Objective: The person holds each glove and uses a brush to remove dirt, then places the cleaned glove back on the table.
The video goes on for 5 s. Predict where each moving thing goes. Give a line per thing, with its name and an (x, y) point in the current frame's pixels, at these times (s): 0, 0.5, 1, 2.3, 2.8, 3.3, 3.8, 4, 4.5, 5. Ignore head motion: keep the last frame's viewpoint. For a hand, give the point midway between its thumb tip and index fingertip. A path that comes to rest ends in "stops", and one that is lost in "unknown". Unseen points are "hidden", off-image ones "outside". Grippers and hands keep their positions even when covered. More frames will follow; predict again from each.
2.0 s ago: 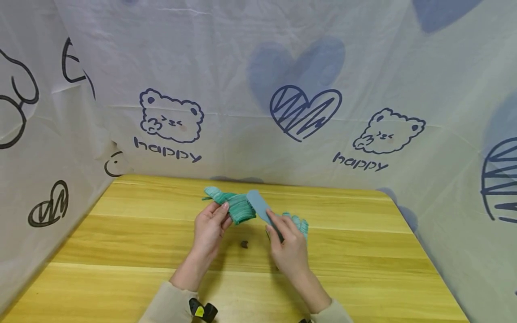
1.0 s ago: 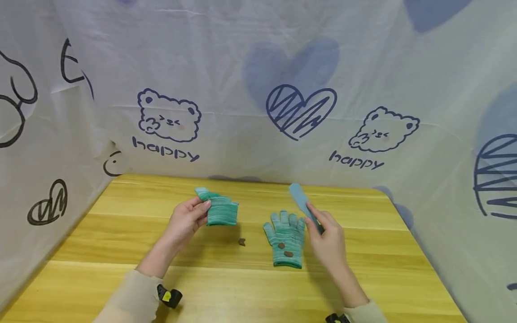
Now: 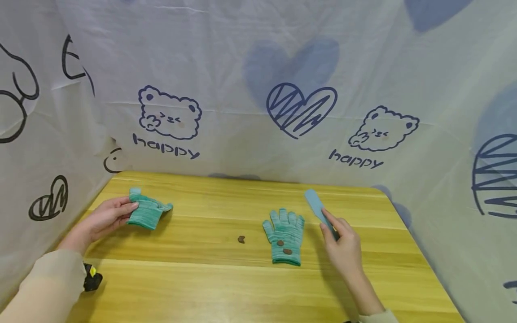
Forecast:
green knit glove: (148, 211) (138, 219) stops
light blue scrub brush: (320, 212) (322, 212) (325, 211) (329, 203) (329, 204) (325, 213) (323, 213) stops
left hand: (146, 201) (127, 218) (123, 221) (145, 208) (194, 210) (239, 209) (267, 225) (272, 231) (274, 238) (274, 239)
right hand: (317, 214) (319, 215) (321, 214) (324, 206) (325, 206) (322, 213) stops

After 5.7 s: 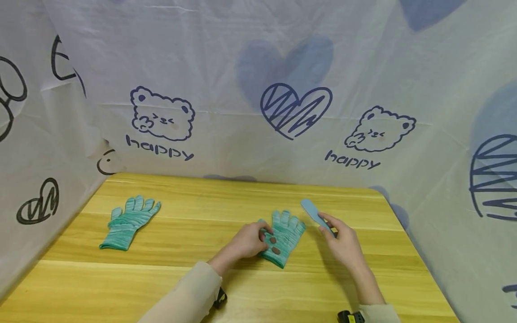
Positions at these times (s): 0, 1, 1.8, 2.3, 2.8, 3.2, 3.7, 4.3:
green knit glove: (282, 238) (281, 236) (276, 229) (269, 217) (259, 202) (253, 199) (248, 206) (250, 212)
light blue scrub brush: (316, 216) (317, 217) (316, 217) (315, 213) (302, 202) (281, 199) (266, 211) (265, 215)
small brown dirt clump: (273, 240) (271, 235) (271, 225) (268, 211) (255, 195) (249, 207) (249, 210) hidden
oval brown dirt clump: (275, 250) (270, 246) (271, 235) (271, 220) (262, 205) (257, 201) hidden hidden
left hand: (267, 236) (261, 231) (261, 220) (257, 209) (246, 198) (243, 198) (241, 203) (244, 208)
right hand: (314, 217) (314, 217) (314, 217) (313, 214) (300, 206) (281, 204) (268, 213) (268, 217)

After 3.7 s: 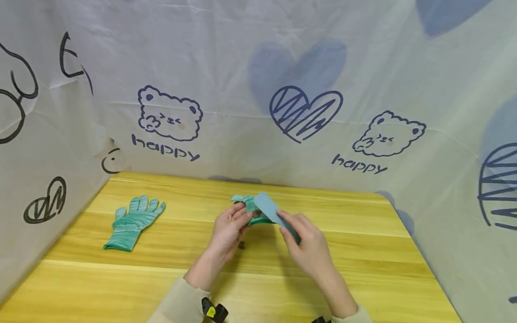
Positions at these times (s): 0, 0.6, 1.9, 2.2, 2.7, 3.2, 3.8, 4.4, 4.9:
light blue scrub brush: (274, 214) (273, 219) (279, 217) (280, 217) (290, 208) (282, 216) (298, 210) (274, 217) (275, 217)
right hand: (276, 217) (275, 221) (281, 218) (282, 217) (291, 211) (283, 217) (297, 211) (277, 219) (278, 218)

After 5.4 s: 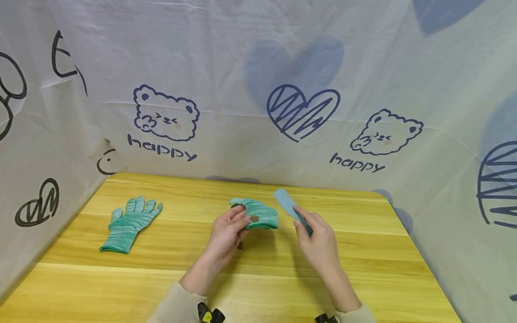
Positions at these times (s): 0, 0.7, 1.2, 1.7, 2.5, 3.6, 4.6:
light blue scrub brush: (291, 209) (266, 220) (269, 220) (278, 213) (270, 218) (281, 211) (276, 217)
small brown dirt clump: (254, 218) hidden hidden hidden hidden (267, 207) hidden
right hand: (291, 212) (270, 223) (272, 222) (281, 217) (273, 221) (282, 215) (278, 219)

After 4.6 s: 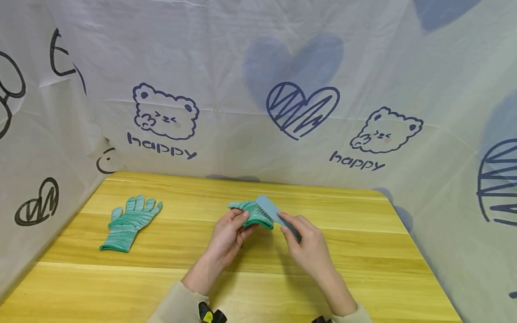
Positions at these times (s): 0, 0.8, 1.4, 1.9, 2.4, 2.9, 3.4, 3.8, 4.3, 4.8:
light blue scrub brush: (275, 215) (283, 211) (269, 217) (275, 214) (277, 213) (280, 212) (287, 208) (268, 217) (270, 217) (274, 214)

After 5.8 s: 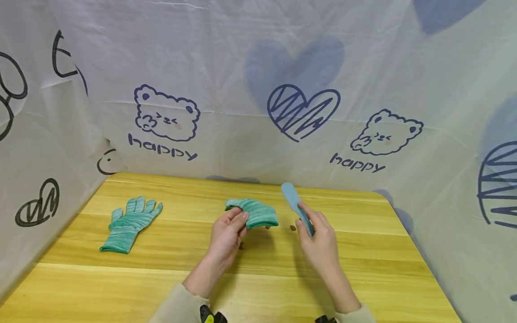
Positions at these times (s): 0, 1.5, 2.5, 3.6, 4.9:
green knit glove: (257, 214) (264, 223) (263, 217) (279, 209) (265, 212)
light blue scrub brush: (296, 205) (271, 214) (280, 211) (296, 202) (282, 210)
left hand: (246, 209) (256, 218) (265, 217) (272, 224) (259, 216)
right hand: (293, 210) (261, 235) (277, 222) (293, 213) (281, 220)

